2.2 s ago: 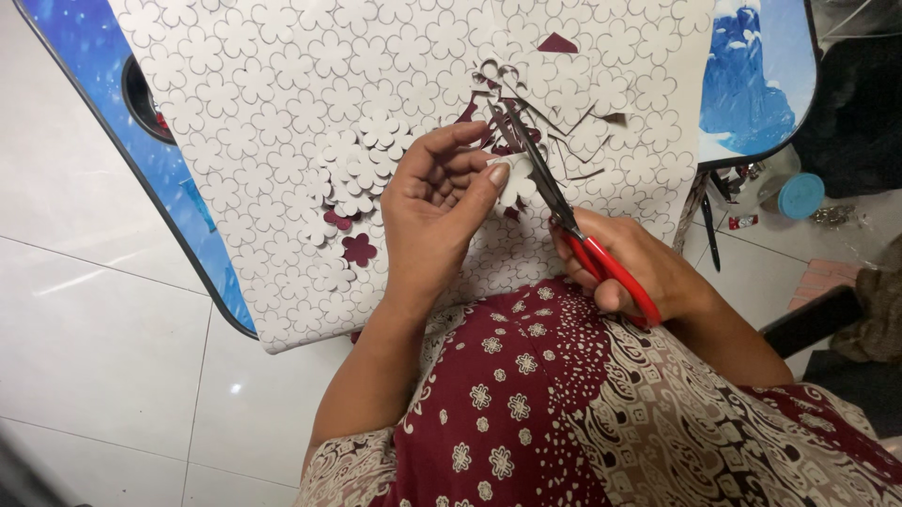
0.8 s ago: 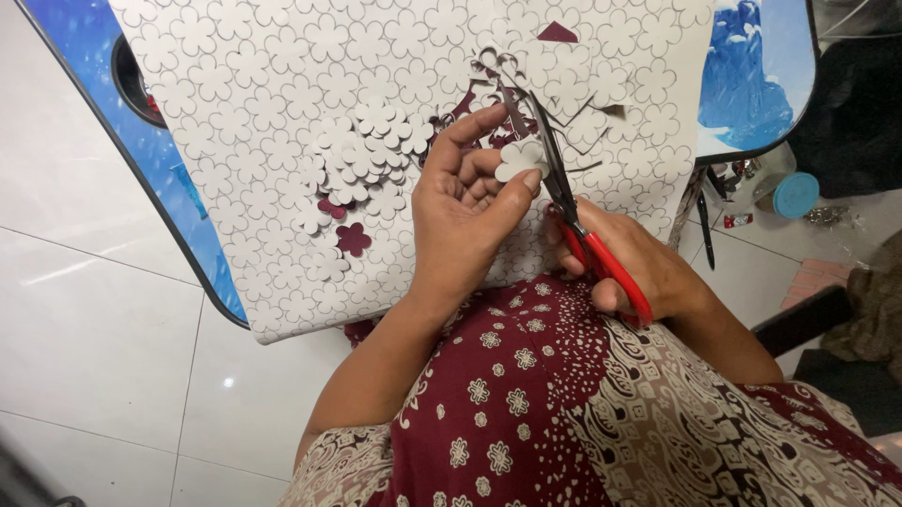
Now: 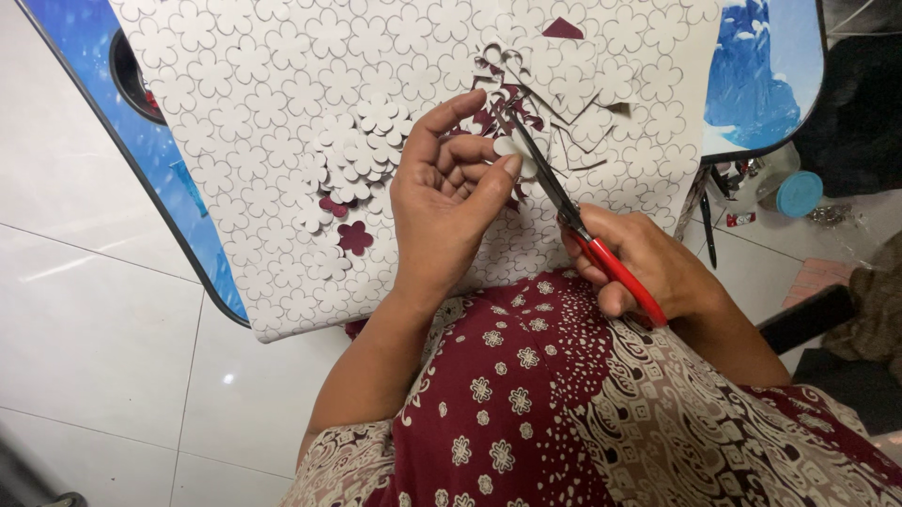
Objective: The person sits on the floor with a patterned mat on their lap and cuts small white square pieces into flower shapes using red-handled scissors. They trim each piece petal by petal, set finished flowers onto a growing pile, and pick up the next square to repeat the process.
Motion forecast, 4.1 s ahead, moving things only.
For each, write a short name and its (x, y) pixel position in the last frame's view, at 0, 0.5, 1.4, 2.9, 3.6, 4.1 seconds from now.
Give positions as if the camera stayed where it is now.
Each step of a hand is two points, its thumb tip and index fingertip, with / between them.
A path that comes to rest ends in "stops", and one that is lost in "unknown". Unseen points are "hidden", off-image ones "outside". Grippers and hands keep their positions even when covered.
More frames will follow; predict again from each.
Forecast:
white and maroon paper flower: (513, 155) (508, 152) (554, 167) (564, 188) (532, 180) (507, 168)
left hand: (511, 163)/(477, 100) (508, 154)/(478, 92) (545, 169)/(541, 165) (558, 190)/(552, 154) (523, 179)/(508, 133) (496, 158)/(479, 114)
right hand: (614, 305)/(587, 261) (606, 301)/(582, 260) (624, 282)/(550, 235) (634, 305)/(537, 207) (630, 295)/(558, 257) (636, 296)/(572, 266)

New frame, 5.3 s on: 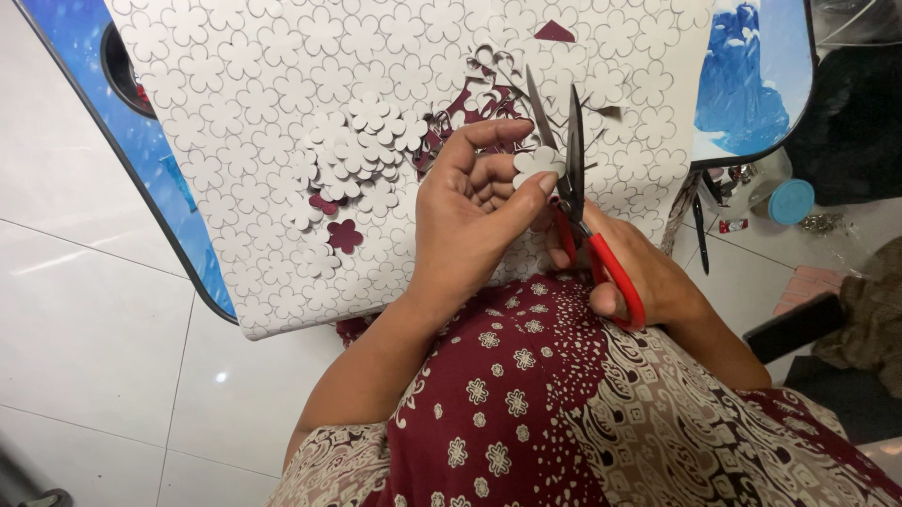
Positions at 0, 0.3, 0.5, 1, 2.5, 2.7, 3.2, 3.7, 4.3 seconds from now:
white and maroon paper flower: (538, 168) (536, 162) (533, 160) (516, 158) (551, 170) (555, 165) (546, 169) (546, 176) (536, 183)
left hand: (545, 182)/(525, 129) (541, 179)/(520, 127) (533, 177)/(510, 122) (511, 164)/(486, 110) (553, 190)/(534, 139) (550, 189)/(540, 155) (547, 183)/(539, 155) (544, 179)/(536, 148) (530, 182)/(530, 151)
right hand: (614, 300)/(543, 223) (620, 304)/(554, 235) (618, 303)/(561, 243) (612, 307)/(577, 261) (629, 294)/(538, 231) (620, 296)/(528, 210) (608, 288)/(538, 234) (615, 293)/(532, 209) (608, 297)/(553, 243)

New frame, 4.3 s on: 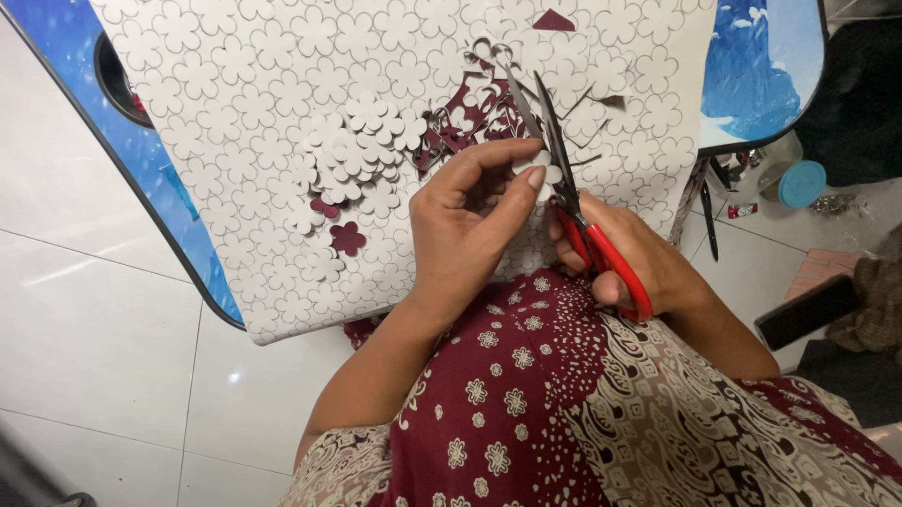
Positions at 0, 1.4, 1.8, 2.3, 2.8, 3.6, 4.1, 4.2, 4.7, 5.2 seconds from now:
red-handled scissors: (569, 204) (521, 215) (527, 214) (530, 216) (543, 193) (655, 98) (684, 56) (679, 56) (658, 54) (644, 56)
white and maroon paper flower: (540, 176) (483, 178) (494, 180) (496, 181) (446, 167) (307, 120) (307, 120) (298, 121) (217, 140) (217, 140)
pile of white paper flowers: (359, 152) (359, 152) (359, 152) (359, 152) (359, 152) (359, 152) (377, 131) (376, 126) (351, 131) (321, 133)
left hand: (533, 176)/(532, 145) (471, 184)/(466, 155) (480, 185)/(476, 158) (484, 184)/(480, 161) (437, 176)/(420, 134) (354, 195)/(321, 165) (371, 166)/(314, 129) (359, 169)/(309, 129) (454, 146)/(438, 100) (492, 143)/(456, 89)
right hand: (616, 291)/(559, 236) (552, 309)/(530, 243) (558, 311)/(531, 237) (560, 312)/(526, 238) (564, 278)/(556, 234) (607, 181)/(677, 143) (672, 120)/(712, 102) (671, 117)/(709, 100) (642, 118)/(687, 94) (630, 109)/(673, 96)

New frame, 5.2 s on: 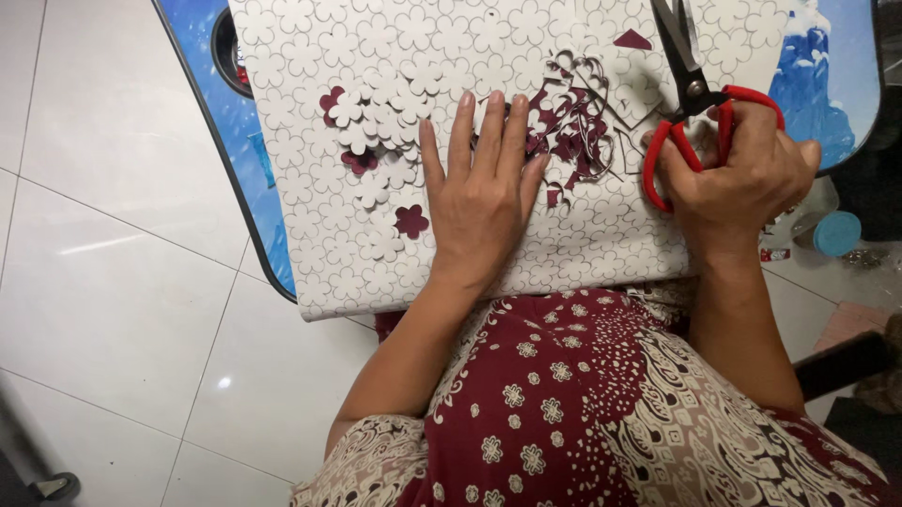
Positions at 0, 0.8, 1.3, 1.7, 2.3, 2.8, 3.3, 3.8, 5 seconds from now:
red-handled scissors: (693, 94) (689, 95) (693, 94) (688, 95) (734, 80) (744, 108) (635, 252) (597, 263) (587, 242)
maroon paper flower: (410, 221) (412, 215) (413, 212) (392, 158) stops
pile of white paper flowers: (386, 130) (387, 113) (400, 130) (384, 109) (376, 110) stops
white paper piece with flower outline: hidden hidden hidden hidden hidden (584, 102) (535, 124) (522, 143) (525, 186)
left hand: (545, 157)/(519, 102) (436, 148)/(414, 114) (461, 255)/(427, 223) (441, 200)/(410, 163) (581, 151)/(557, 90) (565, 113)/(561, 95) (508, 146)/(494, 108) (503, 176)/(481, 141) (527, 192)/(506, 170)
right hand: (675, 143)/(719, 134) (670, 140)/(714, 130) (676, 144)/(719, 137) (673, 143)/(715, 137) (713, 127)/(729, 118) (699, 147)/(724, 132) (674, 329)/(593, 247) (625, 340)/(574, 272) (594, 302)/(571, 269)

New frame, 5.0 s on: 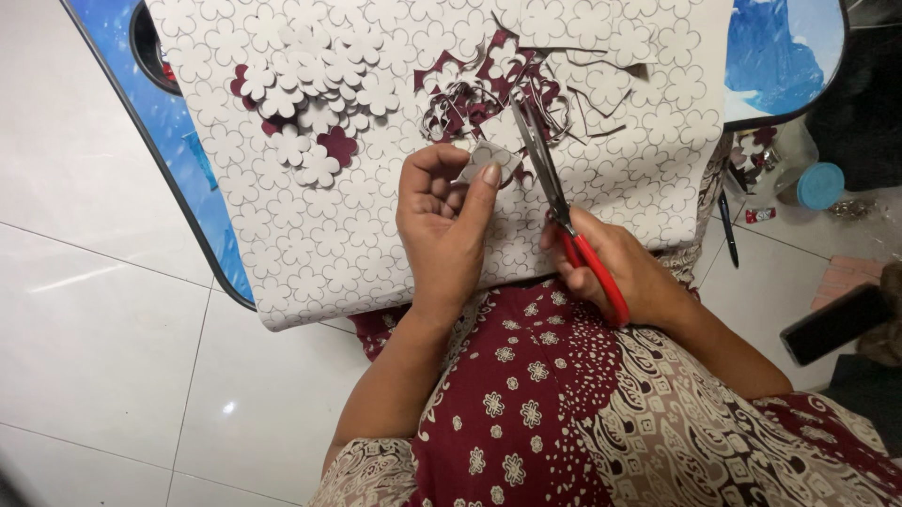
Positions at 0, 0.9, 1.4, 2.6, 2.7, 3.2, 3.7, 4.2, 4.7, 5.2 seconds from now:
red-handled scissors: (562, 218) (566, 228) (570, 228) (570, 233) (570, 234) (568, 240) (565, 244) (577, 233) (572, 231) (570, 237)
white paper piece with flower outline: (489, 165) (530, 184) (535, 184) (531, 181) (531, 181) (516, 181) (507, 182) (549, 195) (538, 195) (526, 181)
left hand: (492, 170)/(468, 151) (531, 191)/(505, 187) (536, 193)/(513, 186) (535, 193)/(519, 175) (536, 193)/(522, 174) (522, 192)/(505, 164) (508, 189)/(497, 162) (549, 206)/(538, 194) (545, 200)/(533, 197) (532, 200)/(506, 157)
right hand: (573, 278)/(551, 249) (586, 307)/(539, 226) (595, 302)/(540, 230) (592, 308)/(555, 251) (595, 309)/(555, 254) (594, 319)/(576, 272) (588, 321)/(582, 281) (612, 305)/(548, 245) (612, 313)/(547, 240) (604, 316)/(546, 251)

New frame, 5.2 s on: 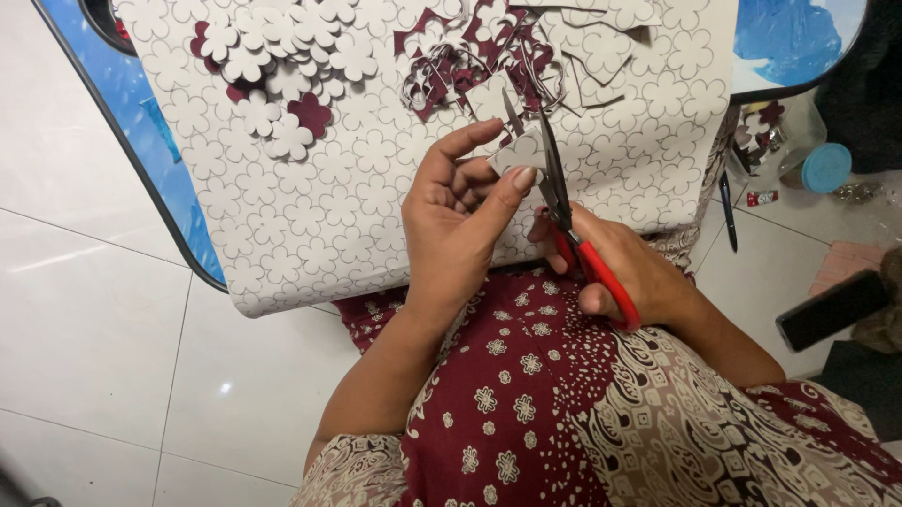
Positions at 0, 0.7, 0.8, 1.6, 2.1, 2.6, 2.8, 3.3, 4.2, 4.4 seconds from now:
white paper piece with flower outline: (517, 158) (531, 178) (530, 179) (545, 184) (546, 186) (553, 188) (551, 189) (552, 198) (525, 190) (520, 187)
left hand: (523, 178)/(497, 132) (537, 192)/(519, 161) (536, 191)/(518, 160) (540, 188)/(528, 169) (539, 187)/(526, 172) (556, 195)/(538, 196) (552, 197)/(534, 193) (551, 198)/(546, 169) (523, 187)/(509, 153) (520, 182)/(507, 148)
right hand: (595, 302)/(538, 233) (598, 306)/(542, 225) (595, 308)/(546, 229) (610, 304)/(537, 226) (618, 302)/(539, 232) (583, 300)/(560, 238) (591, 304)/(561, 240) (600, 311)/(548, 228) (604, 305)/(560, 256) (601, 306)/(566, 261)

